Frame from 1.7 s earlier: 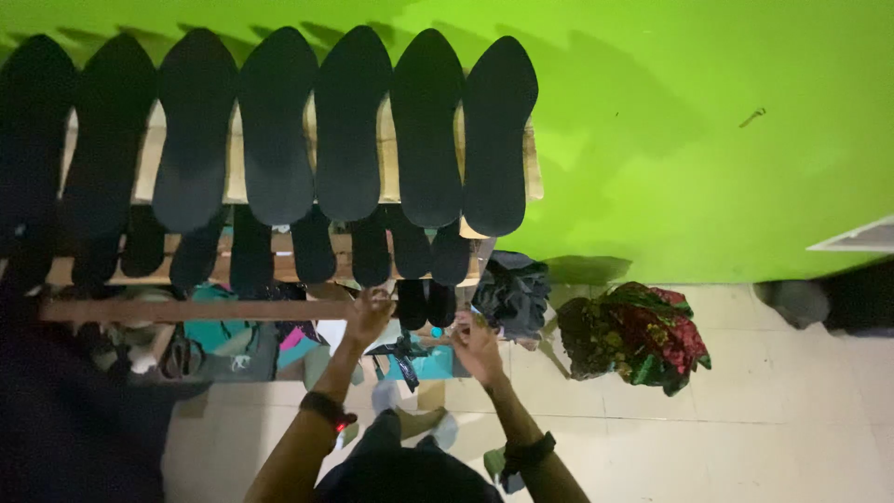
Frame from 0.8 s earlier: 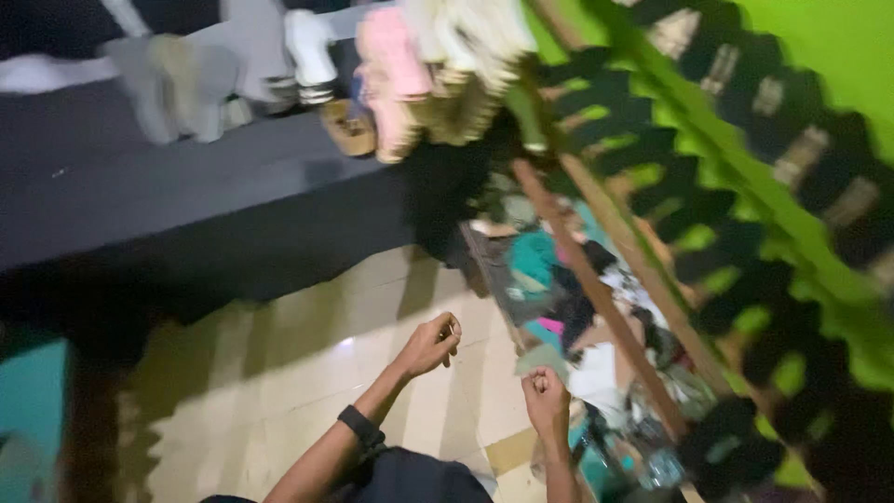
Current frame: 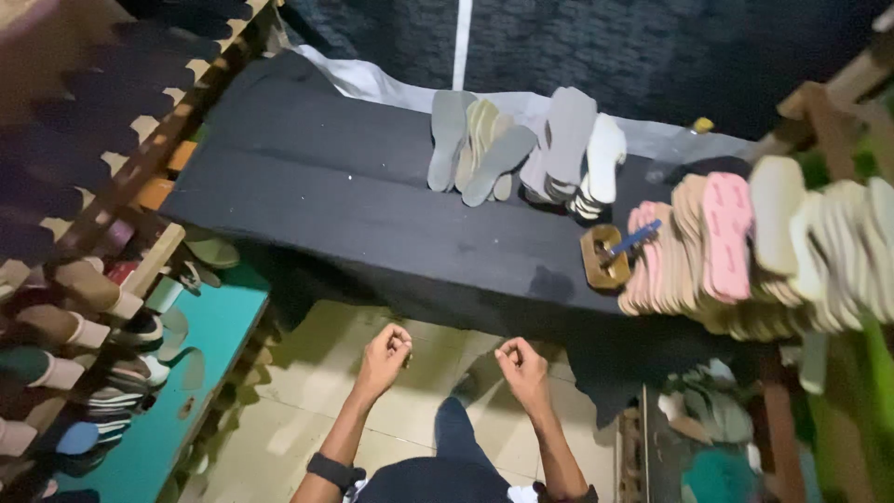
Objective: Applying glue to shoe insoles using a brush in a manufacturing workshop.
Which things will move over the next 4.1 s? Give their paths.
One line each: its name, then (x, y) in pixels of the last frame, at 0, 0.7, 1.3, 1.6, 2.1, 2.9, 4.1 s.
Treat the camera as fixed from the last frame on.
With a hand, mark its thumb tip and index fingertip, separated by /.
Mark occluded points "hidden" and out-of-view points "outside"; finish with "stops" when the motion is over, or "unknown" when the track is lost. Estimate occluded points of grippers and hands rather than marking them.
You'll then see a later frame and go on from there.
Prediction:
light gray insole with peach underside: (568, 133) (568, 133) (565, 127) (494, 152) (477, 175) (519, 233) (501, 248)
left hand: (408, 344)/(408, 344) (446, 235)/(444, 232) (440, 196)/(440, 196) (454, 180)/(456, 177) (455, 209)/(461, 189) (491, 254)/(502, 217) (465, 269)/(460, 238)
right hand: (499, 354)/(504, 356) (521, 199)/(535, 194) (563, 158)/(563, 162) (503, 180)/(505, 179) (452, 202)/(462, 194) (537, 245)/(535, 246) (632, 223)/(639, 224)

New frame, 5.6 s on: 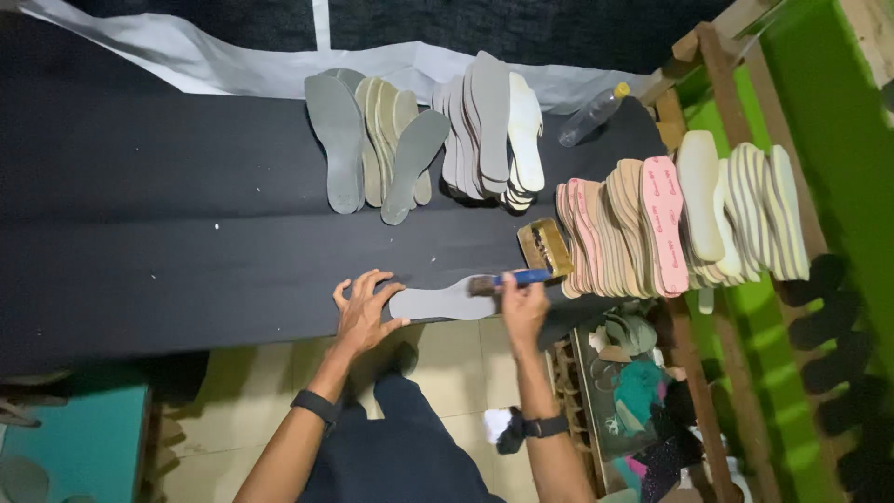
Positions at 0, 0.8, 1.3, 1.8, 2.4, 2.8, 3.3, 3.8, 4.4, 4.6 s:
blue-handled glue brush: (510, 281) (475, 282) (498, 281) (525, 283) (526, 290) (518, 298) (496, 305) (518, 306) (551, 291) (555, 299)
right hand: (510, 274)/(517, 278) (477, 279)/(482, 278) (503, 276)/(509, 277) (527, 276)/(532, 283) (523, 283)/(529, 295) (512, 294)/(519, 297) (496, 301)/(503, 301) (516, 302)/(522, 301) (544, 289)/(551, 290) (550, 295)/(558, 296)

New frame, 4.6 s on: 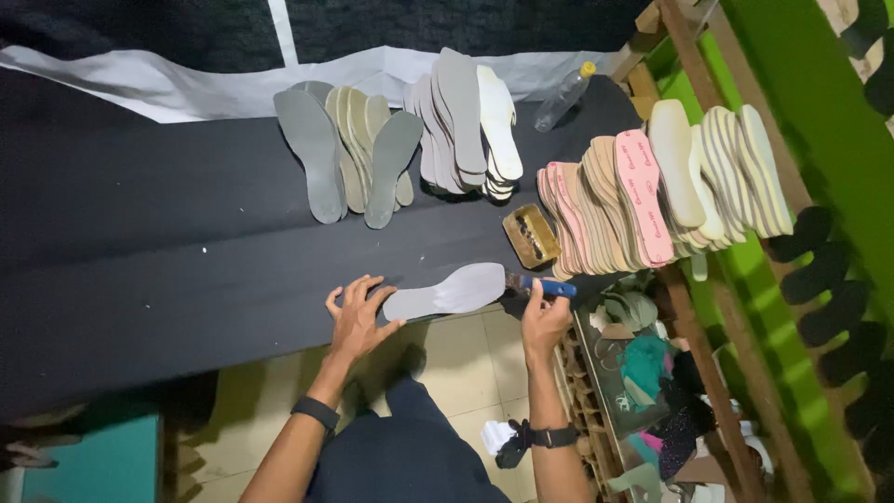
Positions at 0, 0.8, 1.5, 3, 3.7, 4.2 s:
blue-handled glue brush: (541, 285) (510, 281) (523, 281) (492, 283) (487, 299) (482, 299)
right hand: (536, 282)/(544, 282) (506, 278)/(511, 281) (521, 276)/(527, 276) (486, 279)/(494, 284) (482, 295)/(491, 297) (477, 297)/(485, 297)

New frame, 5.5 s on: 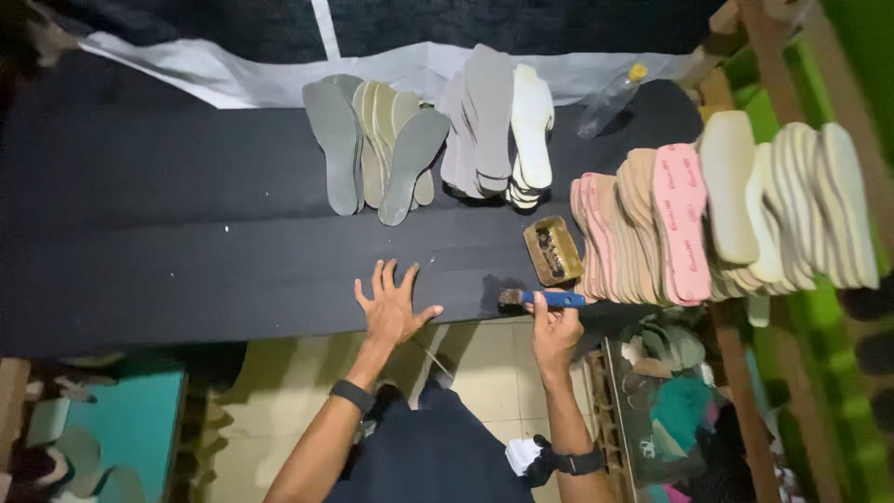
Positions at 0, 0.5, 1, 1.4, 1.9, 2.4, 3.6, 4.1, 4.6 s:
blue-handled glue brush: (542, 299) (543, 271) (559, 268) (589, 253) (578, 248) (575, 243) (461, 276) (423, 291) (486, 272)
light gray insole: (490, 112) (490, 112) (490, 112) (491, 116) (456, 232) (429, 278) (425, 303) stops
left hand: (442, 309)/(415, 265) (423, 298)/(412, 265) (490, 175)/(469, 176) (485, 159)/(470, 158) (412, 250)/(403, 254) (401, 309)/(378, 281) (392, 328)/(386, 297) (378, 327)/(376, 298) (382, 327)/(378, 297)
right hand: (541, 295)/(546, 292) (538, 269)/(542, 266) (556, 267)/(560, 261) (583, 252)/(587, 246) (572, 245)/(578, 243) (561, 242)/(567, 238) (456, 273)/(464, 272) (423, 287)/(430, 285) (480, 265)/(489, 269)

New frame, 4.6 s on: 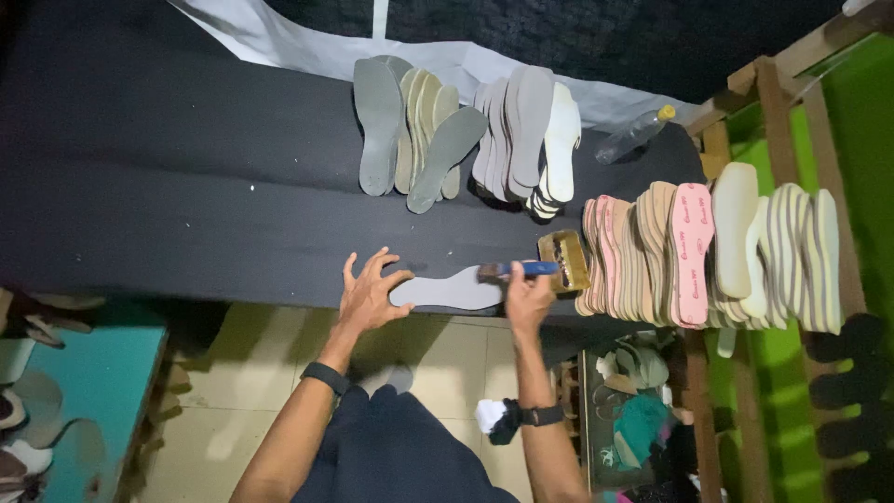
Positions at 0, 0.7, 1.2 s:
blue-handled glue brush: (518, 270) (542, 266) (542, 270)
right hand: (515, 263)/(521, 267) (537, 262)/(542, 267) (536, 265)/(543, 271)

